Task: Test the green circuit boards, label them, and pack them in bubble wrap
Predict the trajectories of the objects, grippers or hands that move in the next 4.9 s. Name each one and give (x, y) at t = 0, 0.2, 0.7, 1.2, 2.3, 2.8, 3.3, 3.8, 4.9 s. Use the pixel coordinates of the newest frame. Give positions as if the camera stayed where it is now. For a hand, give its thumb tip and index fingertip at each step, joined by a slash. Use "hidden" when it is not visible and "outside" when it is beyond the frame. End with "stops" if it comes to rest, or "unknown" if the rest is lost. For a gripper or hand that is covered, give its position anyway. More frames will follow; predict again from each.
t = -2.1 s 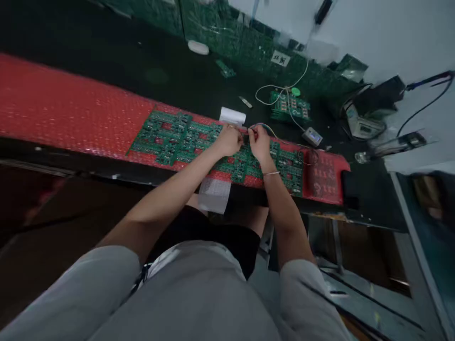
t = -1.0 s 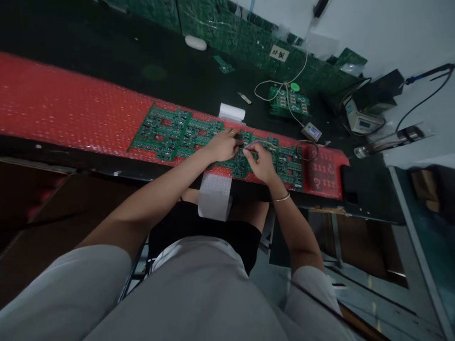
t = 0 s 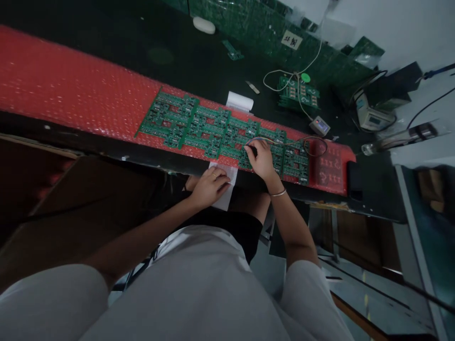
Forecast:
white test cable with probe connector: (247, 144) (248, 144) (247, 144) (255, 141) (250, 138) (239, 136) (236, 134) (237, 134) (252, 131)
left hand: (229, 183)/(230, 183) (229, 182)/(229, 183) (228, 182)/(229, 184) (238, 159)/(240, 162) (241, 167)/(244, 165) (244, 173)/(247, 165) (228, 180)/(230, 175) (232, 182)/(233, 184) (230, 128)/(232, 132)
right hand: (245, 145)/(247, 150) (245, 145)/(246, 150) (246, 145)/(246, 150) (254, 142)/(254, 146) (247, 140)/(245, 142) (236, 138)/(233, 141) (234, 138)/(231, 139) (233, 138)/(232, 138) (250, 132)/(249, 132)

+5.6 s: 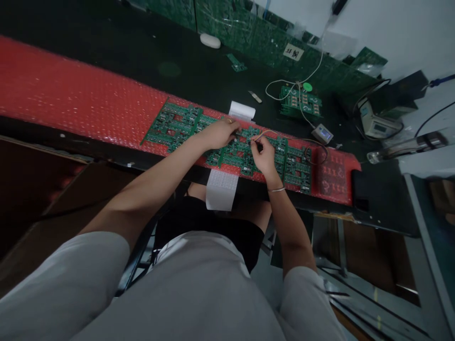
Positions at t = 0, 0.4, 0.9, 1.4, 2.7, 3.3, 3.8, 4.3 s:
white test cable with probe connector: (255, 138) (254, 132) (228, 114) (221, 114) (223, 114) stops
left hand: (232, 137)/(238, 133) (238, 150)/(238, 144) (213, 152)/(211, 131) (212, 152)/(209, 134) (209, 190)/(214, 185) (202, 174)/(204, 178) (216, 128)/(218, 130) unknown
right hand: (252, 140)/(250, 140) (254, 132)/(255, 134) (225, 111)/(226, 114) (219, 115)/(220, 117) (217, 113)/(221, 117) (217, 113)/(220, 117) (221, 113)/(222, 116) (222, 114)/(222, 116)

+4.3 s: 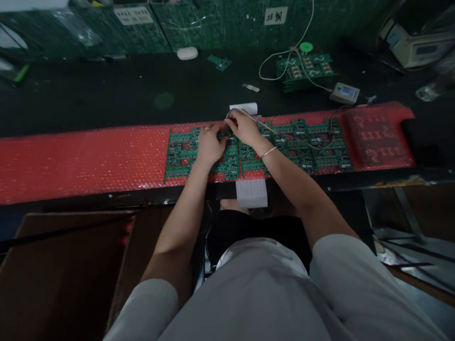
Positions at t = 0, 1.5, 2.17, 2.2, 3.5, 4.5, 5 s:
white test cable with probe connector: (227, 117) (227, 151) stops
right hand: (225, 119)/(226, 121) (224, 156)/(227, 158) stops

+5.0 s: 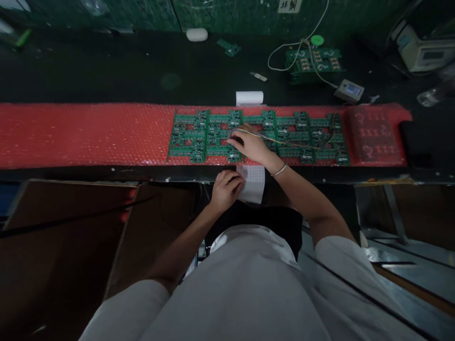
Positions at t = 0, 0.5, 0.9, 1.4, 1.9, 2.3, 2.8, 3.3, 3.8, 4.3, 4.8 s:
white test cable with probe connector: (230, 135) (230, 135) (230, 136) (232, 132) (229, 127) (219, 129) (215, 132) (215, 131) (216, 131) (214, 130) (224, 102)
left hand: (244, 181)/(245, 182) (242, 181)/(244, 182) (243, 182)/(246, 180) (242, 181)/(245, 181) (213, 161)/(213, 162) (195, 129)/(198, 131) (201, 122)/(205, 123) (212, 124)/(216, 127) (213, 125)/(219, 127) (209, 130)/(219, 128) (214, 138)/(221, 130)
right hand: (226, 140)/(230, 142) (227, 140)/(230, 142) (226, 140)/(230, 142) (228, 136)/(230, 139) (227, 131)/(226, 134) (215, 133)/(217, 137) (216, 136)/(212, 140) (215, 136)/(219, 137) (214, 135)/(220, 138) (214, 136)/(214, 137) (220, 100)/(225, 99)

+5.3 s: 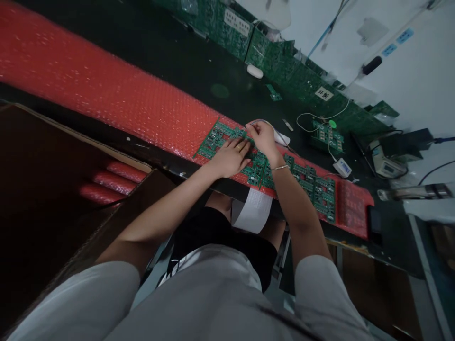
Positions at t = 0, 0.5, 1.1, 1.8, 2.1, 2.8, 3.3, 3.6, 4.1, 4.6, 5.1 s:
white test cable with probe connector: (249, 124) (239, 123) (239, 121) (239, 121) (239, 121) (245, 129) (243, 129) (244, 129) (229, 146) (228, 147) (229, 143)
left hand: (248, 160)/(247, 146) (240, 167)/(233, 148) (255, 208)/(255, 207) (257, 206)/(258, 206) (256, 206)/(256, 206) (229, 137)/(231, 141) (231, 136)/(231, 138) (230, 142)/(237, 139) (220, 130)/(229, 127) (227, 172)/(229, 170) (259, 208)/(259, 206)
right hand: (245, 122)/(247, 127) (235, 124)/(236, 128) (234, 123)/(236, 126) (236, 123)/(237, 127) (236, 124)/(236, 127) (241, 127)/(242, 134) (240, 128)/(241, 135) (241, 127)/(243, 135) (224, 146)/(227, 152) stops

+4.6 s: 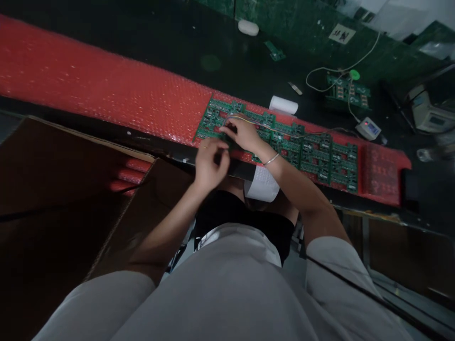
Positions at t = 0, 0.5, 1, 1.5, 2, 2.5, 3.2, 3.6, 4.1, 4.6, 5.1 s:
white test cable with probe connector: (225, 124) (226, 120) (226, 119) (230, 116) (228, 118) (221, 116) (209, 115) (211, 113) (211, 111) (211, 110) (222, 98)
left hand: (226, 151)/(228, 149) (267, 184)/(267, 182) (266, 183)/(266, 184) (222, 149)/(224, 151) (218, 143)/(220, 144) (223, 153)/(224, 149) (225, 156)/(225, 147) (239, 166)/(241, 161) (268, 185)/(269, 183) stops
right hand: (217, 127)/(224, 131) (219, 126)/(224, 129) (219, 125)/(223, 129) (224, 119)/(227, 125) (223, 120)/(227, 126) (215, 116)/(221, 124) (210, 119)/(207, 124) (209, 118)/(209, 119) (208, 117)/(210, 119) (209, 116)/(210, 118) (213, 100)/(216, 104)

